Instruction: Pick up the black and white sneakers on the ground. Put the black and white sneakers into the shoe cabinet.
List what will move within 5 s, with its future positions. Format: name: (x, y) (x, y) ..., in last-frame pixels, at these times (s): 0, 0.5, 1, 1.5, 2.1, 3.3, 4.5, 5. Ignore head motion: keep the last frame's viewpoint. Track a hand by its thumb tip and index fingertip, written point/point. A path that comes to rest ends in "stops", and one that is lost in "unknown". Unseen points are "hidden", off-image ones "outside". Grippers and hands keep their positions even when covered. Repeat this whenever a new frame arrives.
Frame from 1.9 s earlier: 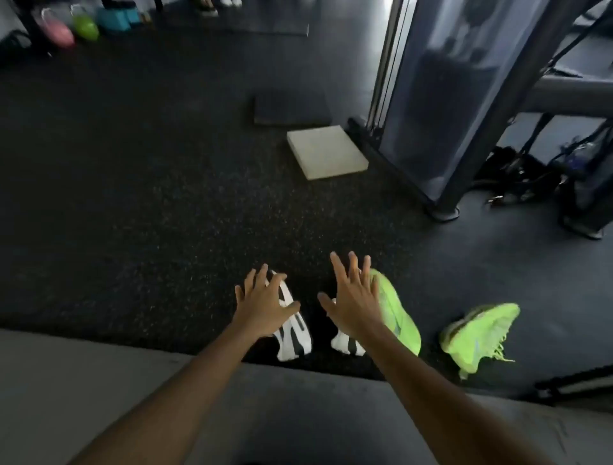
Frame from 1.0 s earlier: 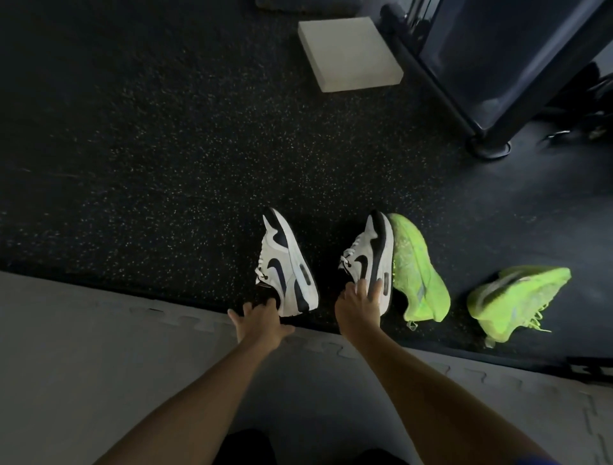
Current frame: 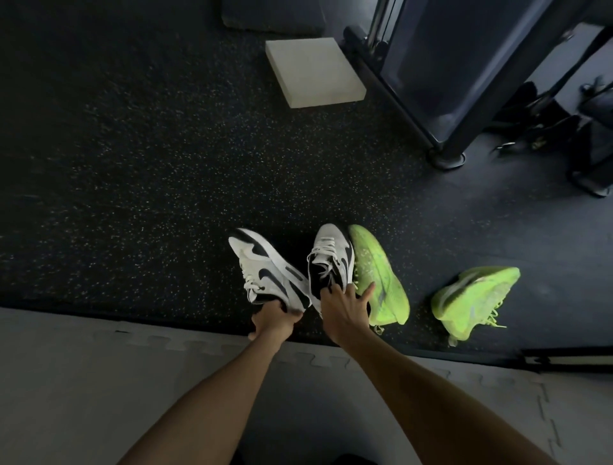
black and white sneaker: (267, 272) (283, 245) (281, 337) (356, 208) hidden hidden hidden hidden
black and white sneaker: (331, 266) (355, 244) hidden hidden hidden hidden hidden hidden
left hand: (305, 307)/(290, 312) (284, 297)/(283, 285) outside/(296, 451) unknown
right hand: (333, 317)/(328, 299) (328, 313)/(330, 289) outside/(373, 446) unknown

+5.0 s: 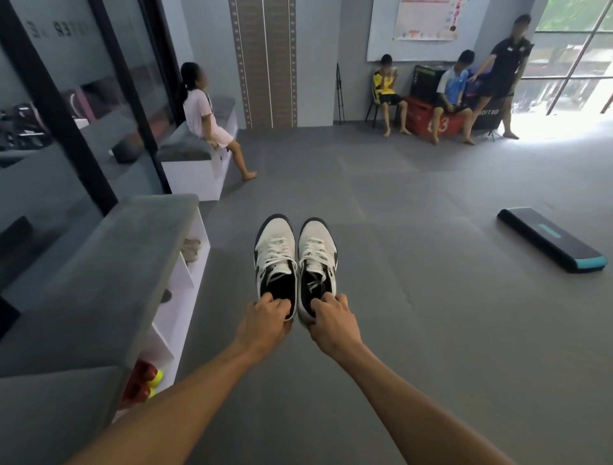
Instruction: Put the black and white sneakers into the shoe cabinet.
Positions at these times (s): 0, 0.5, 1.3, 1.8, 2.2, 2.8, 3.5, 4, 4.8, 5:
black and white sneaker: (276, 265) (291, 170) (289, 114) (284, 97) (286, 91) (282, 83) (273, 78) (264, 76) (251, 80) (247, 83)
black and white sneaker: (317, 267) (317, 171) (304, 117) (297, 99) (296, 93) (291, 85) (280, 79) (270, 77) (253, 81) (249, 85)
left hand: (286, 323)/(281, 315) (300, 208)/(297, 201) (293, 136)/(291, 132) (288, 114)/(287, 110) (288, 105)/(287, 101) (285, 95)/(284, 91) (277, 88)/(276, 85) (268, 83)/(267, 81) (258, 85)/(257, 84) (254, 88)/(254, 87)
right hand: (312, 311)/(316, 307) (315, 197)/(317, 195) (302, 133)/(304, 131) (295, 110)/(297, 109) (294, 102)/(296, 101) (290, 91)/(291, 91) (281, 85)/(281, 85) (272, 82)/(272, 82) (259, 85)/(258, 85) (256, 88)/(254, 88)

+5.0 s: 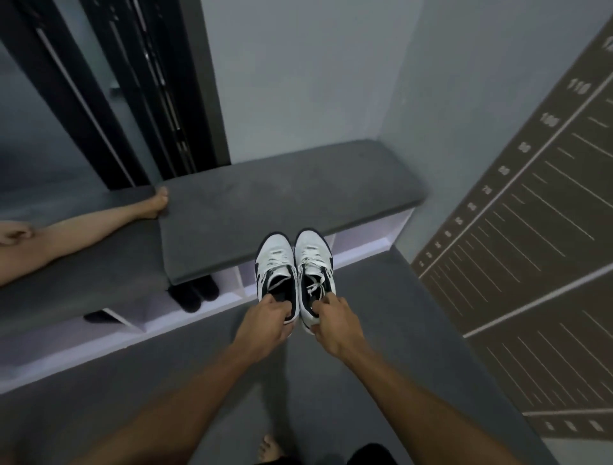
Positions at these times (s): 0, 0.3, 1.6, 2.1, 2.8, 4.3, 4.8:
black and white sneaker: (276, 274) (275, 287) (253, 273) (252, 271) (260, 271) hidden hidden
black and white sneaker: (314, 272) (306, 283) (266, 266) (267, 265) (270, 266) hidden hidden
left hand: (292, 323)/(284, 320) (292, 324)/(286, 321) (259, 280)/(256, 279) (259, 283)/(254, 273) (263, 285)/(255, 280) unknown
right hand: (316, 322)/(315, 308) (311, 321)/(309, 313) (271, 278)/(269, 272) (270, 280)/(267, 267) (266, 280)/(261, 276) unknown

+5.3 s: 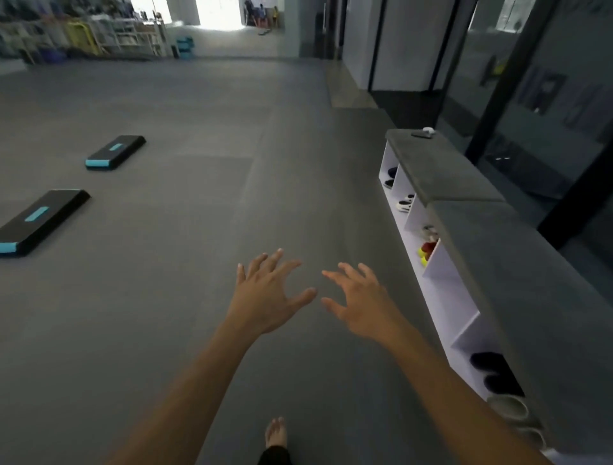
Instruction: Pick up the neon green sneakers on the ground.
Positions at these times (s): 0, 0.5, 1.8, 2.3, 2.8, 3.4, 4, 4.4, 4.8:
left hand: (315, 288)/(301, 256) (345, 166)/(340, 157) (356, 73)/(353, 73) (368, 64)/(367, 64) (386, 58)/(386, 58) (407, 57)/(411, 57) (429, 63)/(433, 63) (432, 89)/(436, 88) (416, 136)/(419, 136)
right hand: (322, 294)/(324, 262) (354, 167)/(359, 154) (358, 75)/(361, 71) (368, 66)/(372, 63) (388, 60)/(392, 57) (408, 57)/(414, 56) (431, 63)/(437, 61) (432, 89)/(439, 85) (419, 135)/(425, 134)

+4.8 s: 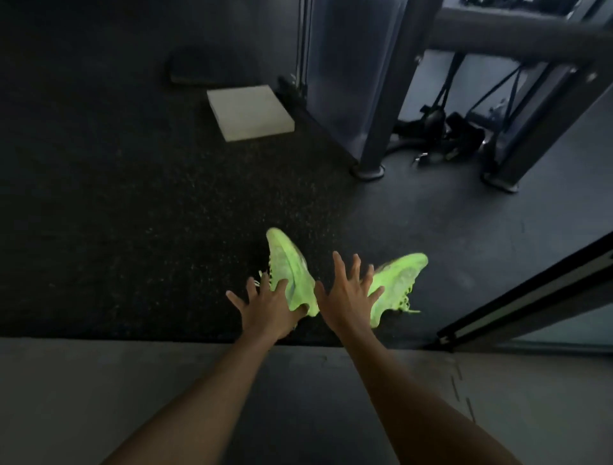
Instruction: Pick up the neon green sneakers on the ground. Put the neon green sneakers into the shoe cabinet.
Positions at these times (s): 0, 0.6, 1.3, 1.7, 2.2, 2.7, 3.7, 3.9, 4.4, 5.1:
neon green sneaker: (290, 271) (293, 271) (288, 266) (283, 273) (286, 256) (296, 81) hidden hidden hidden hidden
neon green sneaker: (396, 284) (386, 286) (358, 270) (325, 274) (324, 264) (394, 65) hidden hidden hidden hidden
left hand: (310, 304)/(287, 277) (316, 312)/(288, 302) (306, 313)/(301, 298) (302, 324)/(295, 307) (296, 301)/(299, 294) (315, 163)/(321, 125) unknown
right hand: (318, 281)/(338, 253) (346, 310)/(375, 300) (340, 314)/(343, 302) (333, 319)/(332, 305) (321, 308)/(321, 301) (393, 154)/(383, 129) unknown

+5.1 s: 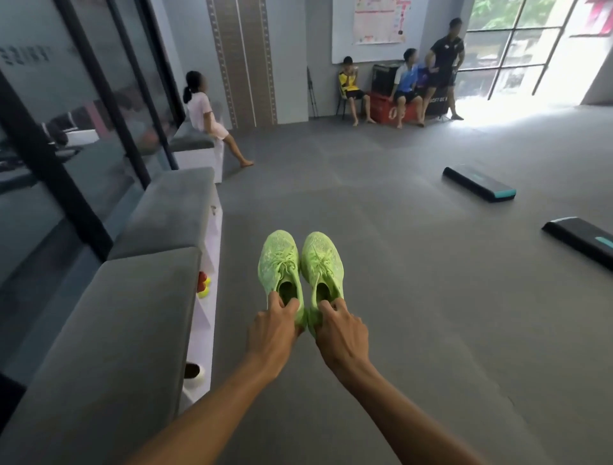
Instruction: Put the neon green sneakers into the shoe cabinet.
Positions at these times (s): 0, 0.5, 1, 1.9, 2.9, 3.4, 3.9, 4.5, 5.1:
neon green sneaker: (281, 274) (307, 168) (298, 130) (283, 94) (270, 82) (265, 78) (260, 75) (252, 73) (242, 71)
neon green sneaker: (322, 275) (330, 170) (314, 130) (293, 95) (278, 82) (272, 78) (266, 75) (258, 72) (247, 69)
left hand: (301, 320)/(295, 305) (318, 192)/(314, 185) (306, 146)/(302, 140) (288, 105)/(285, 102) (274, 89)/(272, 87) (269, 85)/(267, 82) (263, 81)/(261, 79) (256, 78)/(254, 76) (246, 76)/(245, 74)
right hand: (326, 316)/(325, 309) (332, 192)/(331, 188) (315, 144)/(316, 141) (295, 105)/(294, 103) (279, 89)/(279, 88) (273, 84)/(273, 83) (266, 81)/(266, 80) (259, 77)/(259, 76) (248, 74)/(248, 73)

